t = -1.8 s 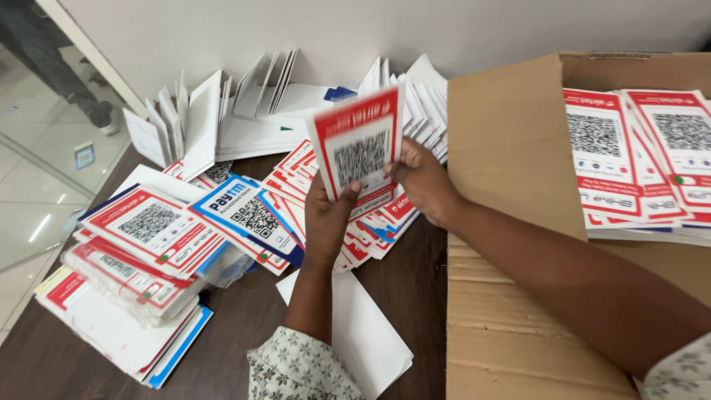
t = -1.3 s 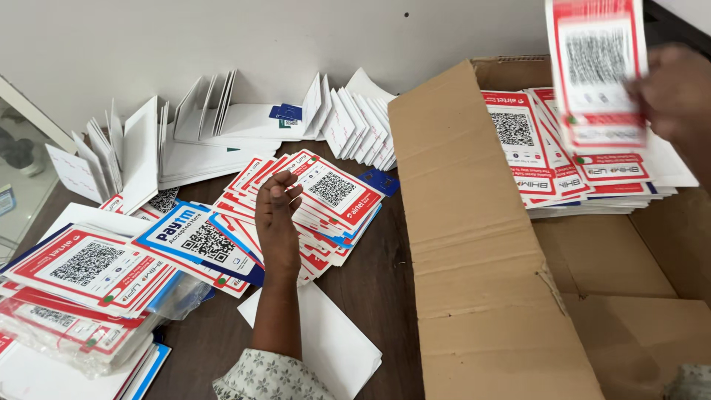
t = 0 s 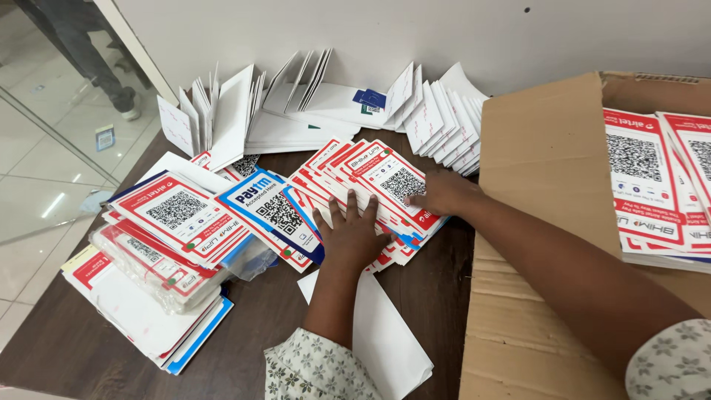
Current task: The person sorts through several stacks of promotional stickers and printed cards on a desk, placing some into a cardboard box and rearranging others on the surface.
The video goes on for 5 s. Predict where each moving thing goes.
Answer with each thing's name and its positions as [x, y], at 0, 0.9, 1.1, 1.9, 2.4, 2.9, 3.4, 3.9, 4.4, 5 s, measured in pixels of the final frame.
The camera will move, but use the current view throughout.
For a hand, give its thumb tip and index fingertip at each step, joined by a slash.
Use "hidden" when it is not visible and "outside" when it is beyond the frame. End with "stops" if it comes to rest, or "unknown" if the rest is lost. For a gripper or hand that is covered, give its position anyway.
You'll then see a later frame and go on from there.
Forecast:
bunch of red BHIM UPI QR cards: [398, 184] [404, 184] [400, 183] [391, 159] [368, 161] [367, 156] [380, 161] [387, 160] [366, 158] [426, 110]
left hand: [396, 240]/[373, 197] [402, 247]/[373, 196] [403, 247]/[370, 196] [357, 175]/[346, 161] [323, 168]/[327, 168] [327, 167]/[333, 177] [331, 167]/[341, 176] [323, 170]/[296, 152] [351, 171]/[340, 156] [378, 173]/[373, 150]
right hand: [407, 206]/[431, 184] [416, 182]/[428, 166] [416, 181]/[426, 160] [421, 159]/[422, 149] [420, 160]/[423, 156] [397, 178]/[395, 169] [404, 172]/[395, 163] [407, 168]/[399, 158] [395, 187]/[390, 177] [470, 122]/[459, 109]

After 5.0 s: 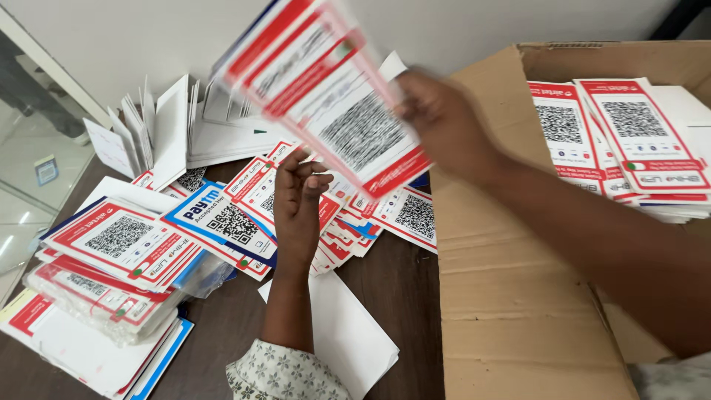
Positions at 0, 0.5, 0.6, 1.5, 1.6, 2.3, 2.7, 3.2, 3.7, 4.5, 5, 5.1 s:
bunch of red BHIM UPI QR cards: [339, 106] [682, 119] [659, 135] [562, 122] stops
small bunch of red BHIM UPI QR cards: [409, 213] [409, 213] [409, 213] [409, 213] [409, 213] [354, 187] [354, 191] [359, 212] [365, 211] [375, 217] [309, 162] [314, 139]
left hand: [314, 174]/[308, 152] [321, 173]/[321, 155] [320, 172]/[322, 156] [350, 243]/[315, 197] [350, 244]/[314, 198] [361, 260]/[330, 206] [326, 207]/[318, 204] [349, 207]/[304, 191] [357, 209]/[312, 193] [341, 197]/[338, 199] [303, 180]/[289, 165] [295, 178]/[270, 157]
right hand: [396, 111]/[384, 100] [696, 121]/[703, 112] [696, 132]/[704, 121] [375, 225]/[385, 188] [377, 232]/[385, 178] [363, 149]/[356, 148] [358, 151]/[357, 141] [353, 204]/[369, 177] [354, 196]/[362, 166] [352, 211]/[361, 185] [335, 169]/[323, 152] [336, 156]/[329, 135]

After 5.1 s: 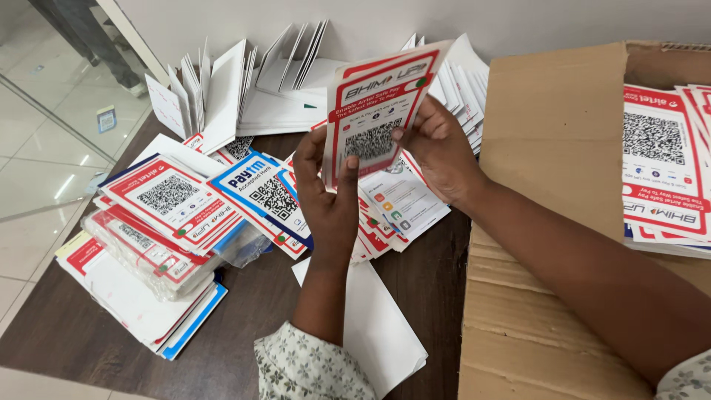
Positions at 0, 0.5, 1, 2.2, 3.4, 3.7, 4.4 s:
small bunch of red BHIM UPI QR cards: [378, 120] [363, 127] [395, 76] [670, 149] stops
bunch of QR cards with white leaflet: [402, 200] [402, 200] [402, 200] [402, 200] [393, 179] [397, 174] [375, 141]
left hand: [351, 159]/[328, 134] [352, 160]/[348, 151] [404, 172]/[355, 129] [544, 283]/[558, 201] [404, 224]/[359, 181] [405, 224]/[359, 181] [363, 167]/[329, 131]
right hand: [394, 140]/[389, 117] [388, 164]/[388, 141] [436, 106]/[425, 89] [691, 148]/outside [402, 175]/[419, 154] [402, 163]/[409, 141] [392, 147]/[386, 126]

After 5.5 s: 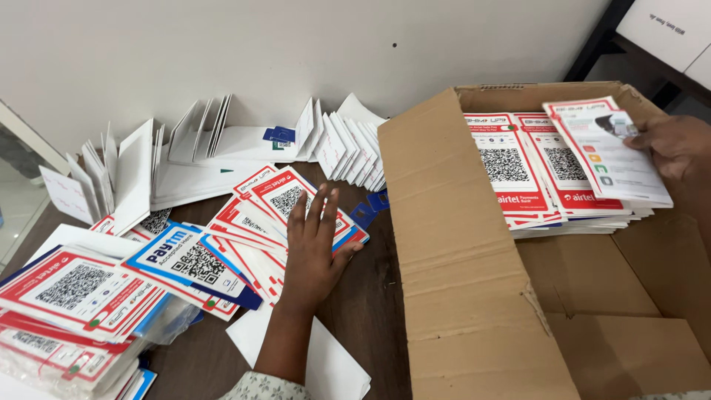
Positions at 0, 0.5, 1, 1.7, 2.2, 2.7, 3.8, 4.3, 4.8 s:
bunch of red Airtel and blue cards: [289, 200] [289, 200] [289, 200] [289, 200] [297, 211] [273, 212] [254, 220] [255, 219] [262, 221]
left hand: [363, 242]/[334, 193] [363, 241]/[332, 192] [357, 239]/[321, 190] [324, 256]/[271, 232] [331, 261]/[279, 235] [283, 223]/[236, 219] [230, 222]/[225, 216] [229, 221]/[221, 219] [238, 218]/[228, 216]
right hand: [626, 136]/[623, 131] [626, 155]/[622, 142] [578, 144]/[603, 131] [327, 218]/[335, 207] [325, 223]/[337, 204] [309, 208]/[309, 203] [298, 201]/[291, 212] [306, 190]/[303, 197] [307, 189]/[304, 196]

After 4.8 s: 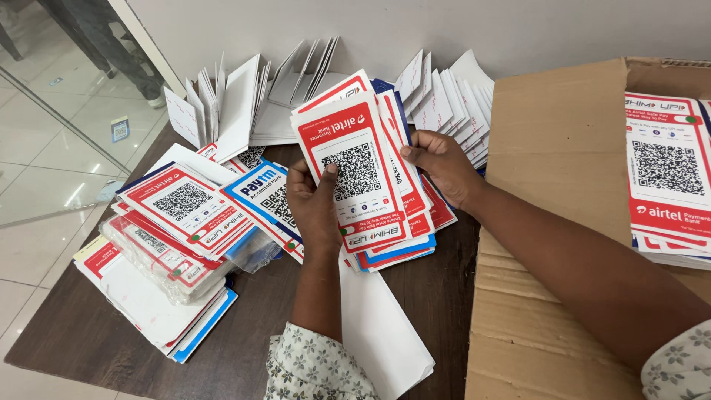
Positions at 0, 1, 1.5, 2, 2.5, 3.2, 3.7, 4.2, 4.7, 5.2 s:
bunch of red Airtel and blue cards: [355, 172] [353, 166] [369, 163] [373, 162] [680, 50] outside outside stops
bunch of Airtel and Paytm cards: hidden hidden hidden hidden [330, 167] [330, 167] [330, 167] [346, 178] [372, 185] [380, 172]
left hand: [331, 165]/[321, 161] [335, 164]/[329, 153] [362, 170]/[351, 155] [362, 169]/[356, 159] [421, 202]/[400, 145] [442, 208]/[422, 151] [411, 187]/[379, 147] [388, 216]/[348, 187] [414, 226]/[383, 191] [378, 193]/[332, 166]
right hand: [404, 148]/[397, 156] [386, 169]/[380, 159] [390, 171]/[394, 142] [394, 174]/[383, 145] outside outside [696, 125]/outside [384, 218]/[393, 203] [395, 192]/[405, 171] [393, 183]/[391, 170]

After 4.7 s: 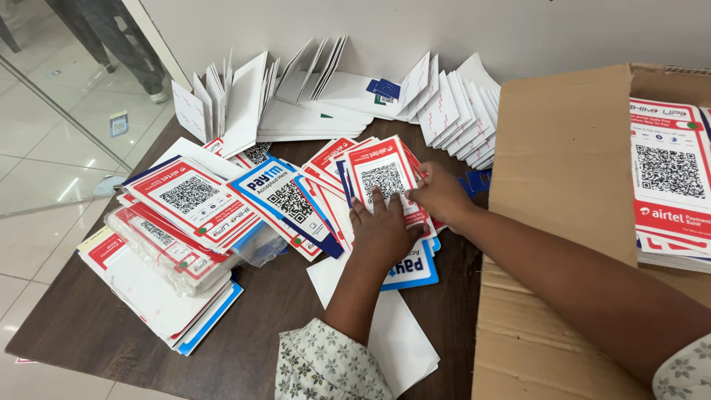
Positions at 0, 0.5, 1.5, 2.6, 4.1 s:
bunch of Airtel and Paytm cards: [384, 186] [394, 173] [396, 151] outside hidden
bunch of red and navy QR cards: hidden hidden [416, 218] [416, 218] [399, 213]
left hand: [427, 228]/[395, 191] [393, 193]/[346, 165] [385, 170]/[378, 163] [450, 197]/[441, 166] [408, 212]/[363, 180]
right hand: [407, 193]/[417, 172] [407, 184]/[405, 171] [413, 177]/[410, 160] outside [421, 225]/[431, 218]

